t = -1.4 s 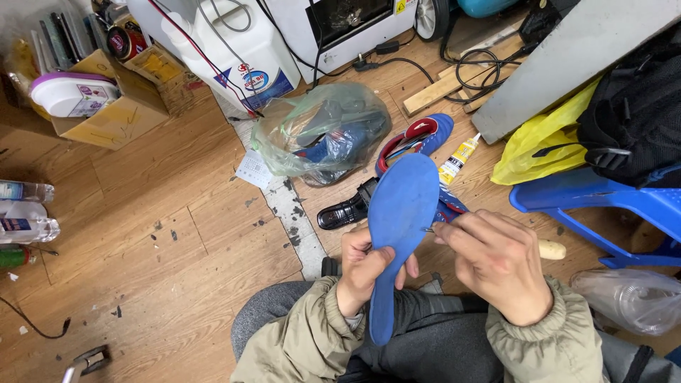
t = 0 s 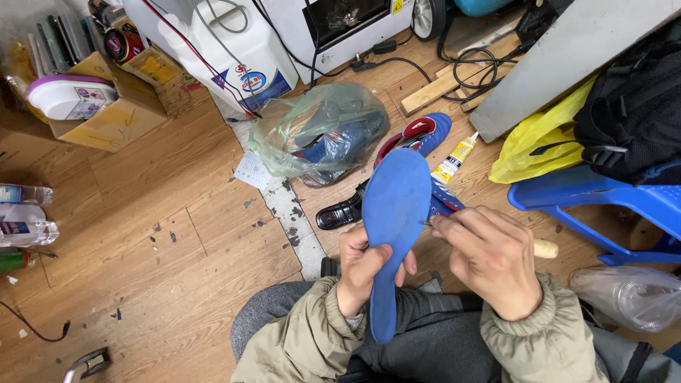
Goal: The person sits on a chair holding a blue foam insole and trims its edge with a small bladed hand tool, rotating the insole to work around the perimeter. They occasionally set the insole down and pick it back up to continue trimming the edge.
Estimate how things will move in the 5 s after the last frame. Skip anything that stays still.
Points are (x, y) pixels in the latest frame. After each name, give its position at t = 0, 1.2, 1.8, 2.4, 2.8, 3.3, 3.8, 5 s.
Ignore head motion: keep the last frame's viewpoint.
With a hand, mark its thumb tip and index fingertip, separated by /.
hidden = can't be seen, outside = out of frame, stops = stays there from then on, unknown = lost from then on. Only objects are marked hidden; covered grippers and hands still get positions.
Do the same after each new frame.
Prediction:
wooden-handled bladed tool: (539, 248) (534, 248) (529, 247) (538, 245) (542, 244) (543, 243) (556, 249) (550, 252)
left hand: (384, 247)/(405, 241) (381, 242)/(404, 234) (381, 242)/(403, 234) (384, 246)/(407, 237) (384, 246)/(408, 241) (384, 247)/(409, 240) (391, 250)/(414, 246) (366, 231)/(417, 252)
right hand: (460, 239)/(436, 220) (454, 236)/(433, 217) (452, 239)/(432, 224) (458, 228)/(438, 216) (461, 236)/(439, 229) (464, 230)/(443, 215) (470, 243)/(450, 227) (465, 251)/(443, 230)

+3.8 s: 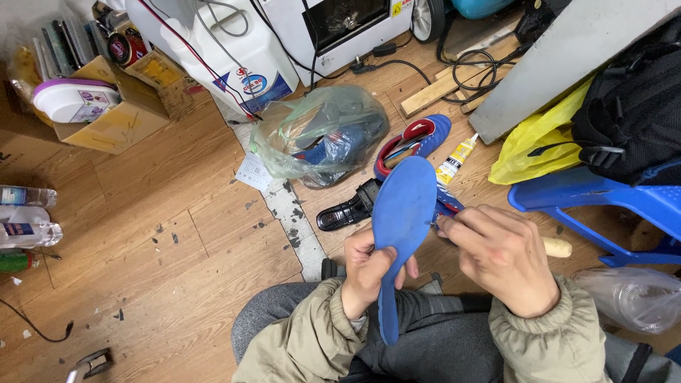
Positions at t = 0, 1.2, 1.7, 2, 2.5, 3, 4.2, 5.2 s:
blue foam insole: (400, 231) (393, 236) (392, 237) (394, 236) (391, 236) (388, 235) (383, 233) (380, 231)
wooden-handled bladed tool: (550, 247) (544, 250) (540, 246) (545, 244) (535, 247) (526, 248) (518, 247) (513, 249)
left hand: (389, 250)/(411, 245) (363, 231)/(414, 251) (360, 231)/(413, 251) (361, 228)/(413, 248) (357, 227)/(409, 245) (355, 226)/(409, 246) (350, 227)/(403, 245) (346, 225)/(402, 255)
right hand: (466, 242)/(446, 226) (461, 250)/(439, 229) (462, 242)/(438, 227) (465, 240)/(440, 222) (457, 240)/(438, 227) (450, 256)/(427, 240) (441, 250)/(424, 236) (440, 243)/(419, 224)

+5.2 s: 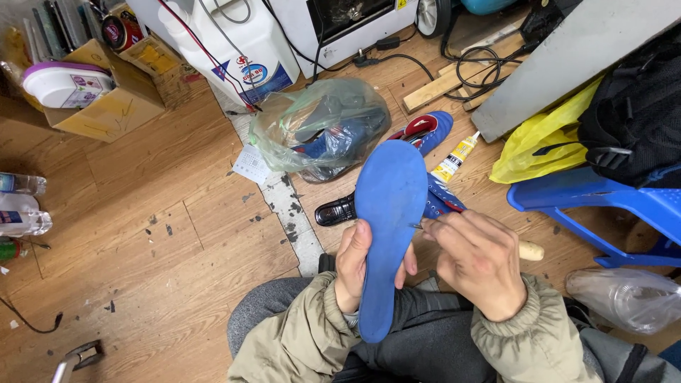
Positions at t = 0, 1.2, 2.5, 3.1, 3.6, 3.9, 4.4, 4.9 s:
wooden-handled bladed tool: (526, 250) (524, 250) (525, 247) (523, 248) (513, 260) (512, 261) (522, 252) (532, 240)
left hand: (354, 220)/(410, 253) (352, 220)/(410, 238) (353, 216)/(411, 247) (352, 214)/(409, 244) (350, 213)/(408, 239) (350, 214)/(408, 235) (355, 213)/(407, 246) (354, 211)/(409, 229)
right hand: (449, 241)/(429, 222) (442, 240)/(427, 225) (445, 234)/(431, 221) (444, 235)/(429, 222) (436, 250)/(425, 239) (432, 248)/(423, 239) (444, 230)/(434, 225) (447, 220)/(439, 217)

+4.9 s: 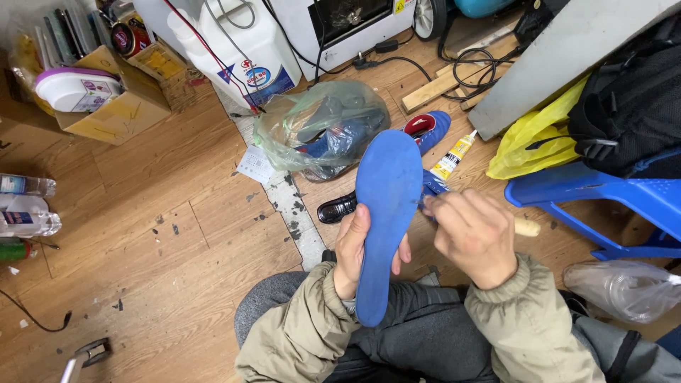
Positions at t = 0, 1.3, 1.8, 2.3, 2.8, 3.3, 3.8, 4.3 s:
blue foam insole: (385, 215) (383, 215) (384, 212) (389, 217) (401, 224) (384, 216) (374, 223) (374, 224)
wooden-handled bladed tool: (521, 227) (501, 239) (504, 242) (476, 210) (464, 202) (447, 215) (450, 209) (434, 195)
left hand: (352, 203)/(406, 220) (350, 202)/(403, 215) (355, 199)/(403, 215) (394, 226)/(414, 199) (404, 233)/(424, 199) (405, 226)/(411, 213) (370, 205)/(406, 198) (358, 199)/(403, 201)
right hand: (442, 210)/(434, 207) (427, 233)/(422, 229) (429, 230)/(424, 231) (505, 167)/(497, 165) (497, 175)/(493, 170) (453, 180)/(442, 175) (465, 203)/(475, 184) (435, 206)/(433, 180)

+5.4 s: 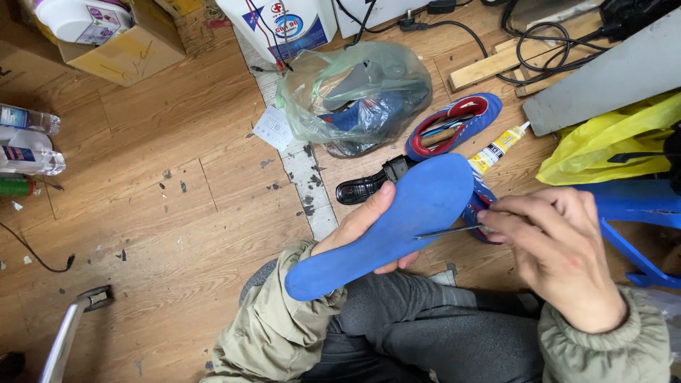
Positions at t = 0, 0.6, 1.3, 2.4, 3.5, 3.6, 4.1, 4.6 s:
wooden-handled bladed tool: (483, 226) (476, 231) (478, 233) (467, 232) (488, 213) (480, 224) (486, 218) (486, 215)
left hand: (383, 183)/(426, 232) (385, 186)/(419, 238) (387, 188)/(423, 233) (380, 185)/(426, 225) (379, 187)/(430, 206) (378, 184)/(430, 209) (377, 184)/(436, 210) (376, 186)/(430, 206)
right hand: (513, 234)/(487, 215) (504, 240)/(477, 219) (494, 236)/(476, 219) (486, 241)/(465, 221) (505, 215)/(487, 198) (495, 225)/(478, 211) (500, 224)/(482, 204) (507, 217)/(482, 200)

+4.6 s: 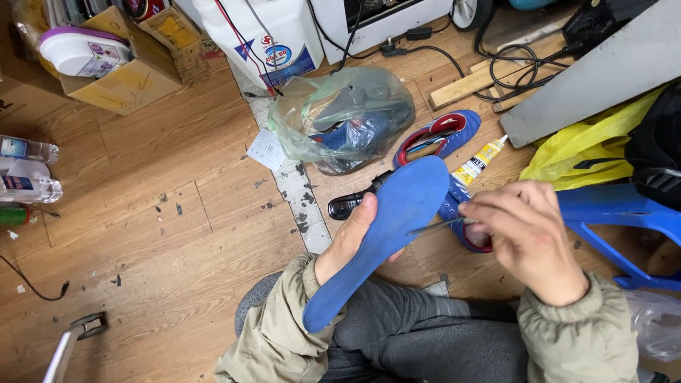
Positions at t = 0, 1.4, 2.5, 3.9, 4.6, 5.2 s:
blue foam insole: (389, 231) (388, 230) (394, 210) (377, 220) (384, 229) (348, 220)
wooden-handled bladed tool: (469, 219) (450, 224) (503, 192) (483, 217) (510, 199) (503, 183)
left hand: (365, 195)/(417, 213) (363, 196)/(411, 227) (358, 191)/(419, 193) (358, 216)/(400, 191) (363, 220)/(415, 203) (331, 210)/(369, 187)
right hand: (489, 220)/(465, 204) (476, 234)/(450, 217) (507, 200)/(507, 186) (481, 224)/(488, 210) (508, 201)/(521, 188) (497, 186)/(507, 181)

